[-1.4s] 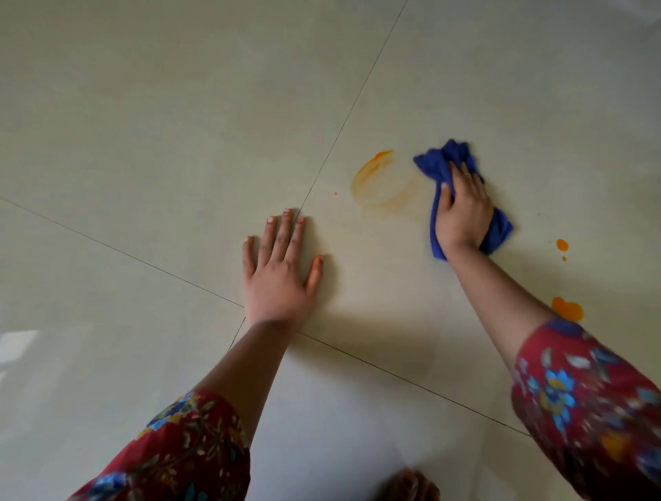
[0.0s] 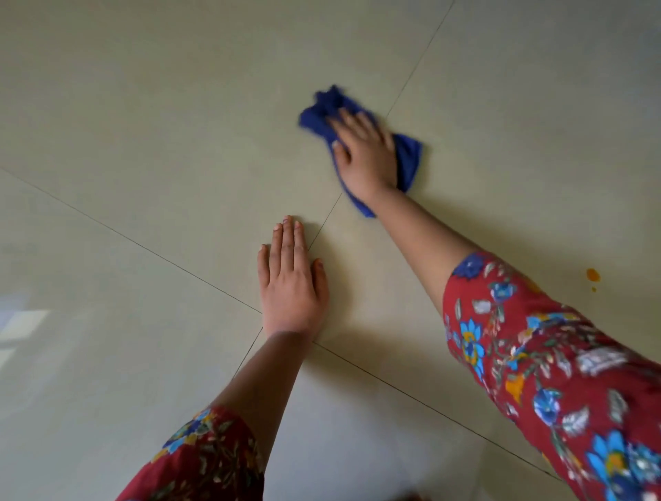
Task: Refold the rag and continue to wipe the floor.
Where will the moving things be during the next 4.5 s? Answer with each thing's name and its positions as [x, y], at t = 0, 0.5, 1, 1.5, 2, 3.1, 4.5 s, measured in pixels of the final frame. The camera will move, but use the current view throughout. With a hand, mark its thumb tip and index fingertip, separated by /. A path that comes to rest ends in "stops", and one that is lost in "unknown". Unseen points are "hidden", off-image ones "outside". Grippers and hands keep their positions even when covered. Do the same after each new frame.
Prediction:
blue cloth rag: [359, 148] [352, 163] [438, 136] [456, 269] [398, 266] [394, 247] [554, 464]
left hand: [311, 261]/[289, 223] [313, 263]/[295, 226] [312, 263]/[301, 224] [319, 266]/[308, 225] [320, 266]/[305, 227] [319, 318]/[276, 266] [447, 374]/[465, 331]
right hand: [337, 144]/[331, 121] [328, 160]/[326, 142] [417, 126]/[424, 108] [436, 262]/[431, 237] [376, 269]/[363, 242] [368, 251]/[367, 228] [531, 445]/[536, 407]

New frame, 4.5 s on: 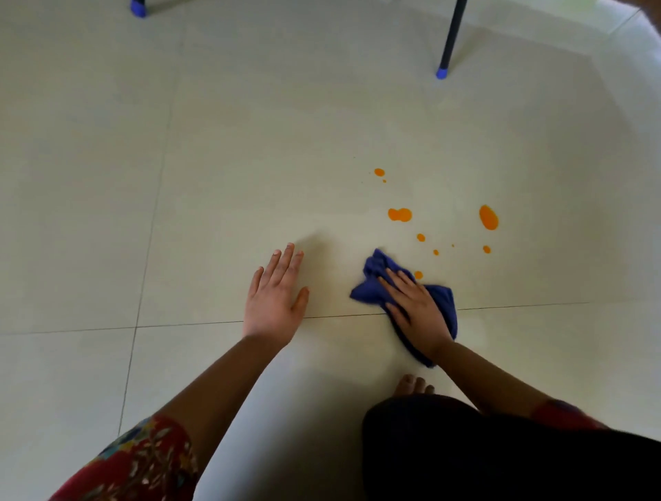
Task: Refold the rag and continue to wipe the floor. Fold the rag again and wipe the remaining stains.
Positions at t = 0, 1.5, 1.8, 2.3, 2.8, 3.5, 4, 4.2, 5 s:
blue cloth rag: [406, 303] [458, 256] [410, 267] [404, 211] [392, 253] [375, 196] [346, 191] [343, 208] [363, 215]
left hand: [303, 285]/[298, 248] [341, 252]/[354, 240] [343, 244]/[343, 234] [362, 216]/[365, 207] [391, 211]/[389, 222] [330, 166]/[346, 167] [248, 135]/[245, 111] [250, 165]/[267, 154] [334, 161]/[339, 179]
right hand: [388, 300]/[382, 275] [439, 256]/[430, 239] [390, 279]/[377, 260] [432, 199]/[412, 192] [417, 249]/[409, 247] [421, 207]/[415, 205] [443, 205]/[430, 175] [432, 208]/[427, 189] [413, 178]/[389, 181]

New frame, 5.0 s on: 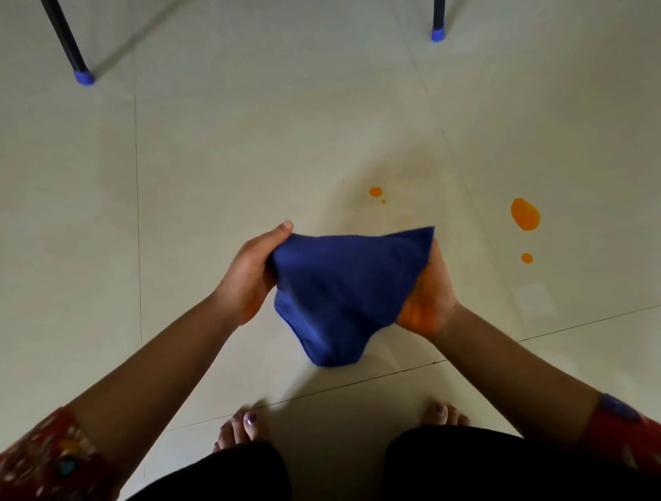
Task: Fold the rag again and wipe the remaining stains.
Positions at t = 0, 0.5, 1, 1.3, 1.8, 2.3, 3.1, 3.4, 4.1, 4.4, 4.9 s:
blue cloth rag: [346, 287] [312, 277] [416, 313] [397, 296] [437, 265] [416, 253] [342, 197] [375, 270] [371, 197] [400, 242] [442, 165]
left hand: [298, 230]/[311, 247] [274, 226]/[254, 195] [360, 304]/[342, 305] [347, 249]/[339, 236] [300, 280]/[297, 247] [294, 274]/[297, 245] [253, 265]/[248, 236] [282, 248]/[279, 222] [326, 233]/[323, 205] [327, 238]/[324, 208] [327, 238]/[324, 209]
right hand: [403, 224]/[370, 240] [361, 263]/[359, 251] [458, 292]/[454, 295] [439, 246]/[439, 225] [413, 264]/[406, 239] [386, 258]/[378, 233] [317, 209]/[308, 191] [340, 278]/[340, 246] [347, 207]/[340, 183] [373, 240]/[380, 212] [422, 156]/[431, 137]

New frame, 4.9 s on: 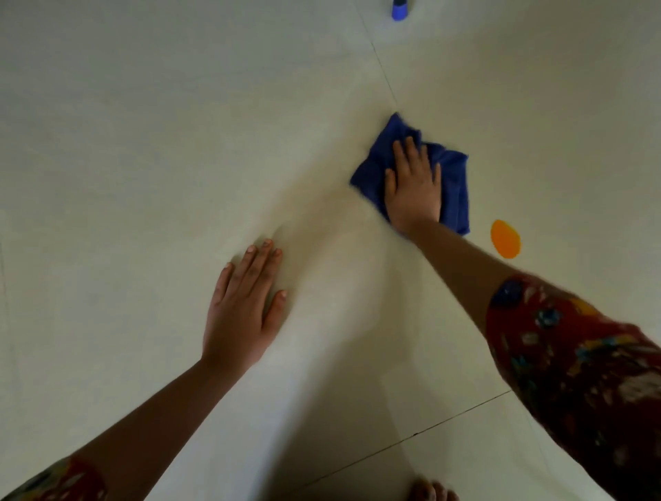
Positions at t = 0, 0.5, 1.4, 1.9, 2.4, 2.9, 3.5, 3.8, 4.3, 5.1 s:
blue cloth rag: [413, 181] [398, 207] [538, 339] [580, 313] [496, 307] [501, 327] [615, 351] [570, 302] [516, 185] [426, 313]
left hand: [279, 291]/[273, 252] [278, 289]/[275, 252] [390, 281]/[389, 243] [389, 282]/[389, 242] [389, 280]/[389, 241] [390, 281]/[390, 242] [450, 287]/[446, 247] [452, 282]/[446, 247] [435, 267]/[438, 239] [418, 270]/[425, 234]
right hand: [389, 171]/[398, 145] [366, 204]/[368, 173] [511, 325]/[511, 292] [555, 297]/[558, 269] [466, 310]/[462, 274] [475, 328]/[467, 293] [583, 322]/[610, 303] [546, 289]/[556, 263] [494, 177]/[507, 156] [450, 305]/[479, 275]

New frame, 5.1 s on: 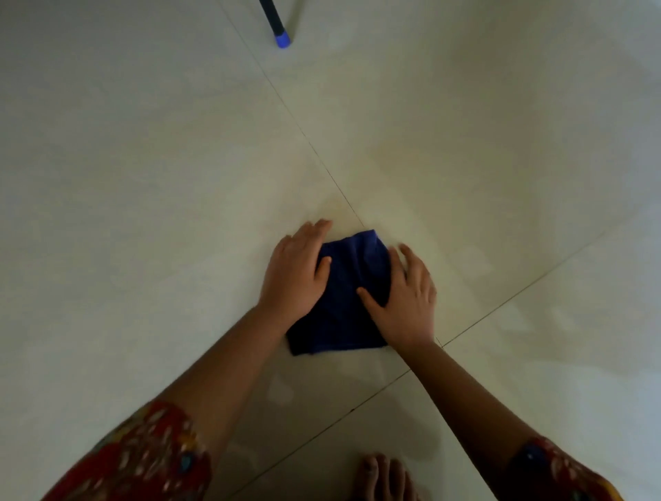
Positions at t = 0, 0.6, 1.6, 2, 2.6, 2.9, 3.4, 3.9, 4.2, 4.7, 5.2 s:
blue cloth rag: [344, 294] [356, 288] [469, 269] [480, 268] [461, 268] [468, 190] [420, 197] [386, 228] [473, 286] [418, 238] [366, 280]
left hand: [326, 257]/[326, 223] [321, 256]/[336, 227] [343, 297]/[330, 255] [344, 300]/[331, 257] [348, 299]/[332, 255] [349, 299]/[334, 254] [292, 311]/[253, 259] [295, 326]/[265, 271] [297, 326]/[267, 271] [291, 361]/[275, 301] [245, 416]/[226, 352]
right hand: [363, 283]/[388, 250] [390, 279]/[402, 252] [447, 260]/[457, 234] [459, 263]/[468, 237] [444, 277]/[439, 249] [447, 180]/[458, 161] [401, 198]/[403, 175] [370, 236]/[365, 214] [449, 282]/[458, 256] [394, 235]/[402, 209] [343, 291]/[338, 259]

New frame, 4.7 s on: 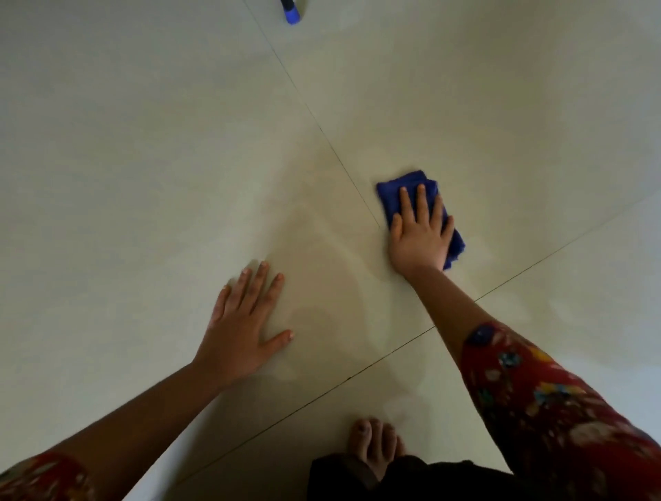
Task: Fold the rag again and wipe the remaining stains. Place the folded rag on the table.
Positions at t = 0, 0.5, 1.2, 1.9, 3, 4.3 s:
blue cloth rag: [419, 219] [367, 257] [211, 215] [252, 366] [194, 285] hidden
left hand: [292, 330]/[279, 274] [248, 378]/[231, 319] [114, 379]/[105, 318] [104, 448]/[80, 401] [92, 390]/[78, 355] unknown
right hand: [396, 215]/[405, 190] [344, 267]/[340, 236] [191, 230]/[180, 203] [251, 408]/[216, 380] [187, 258]/[179, 268] unknown

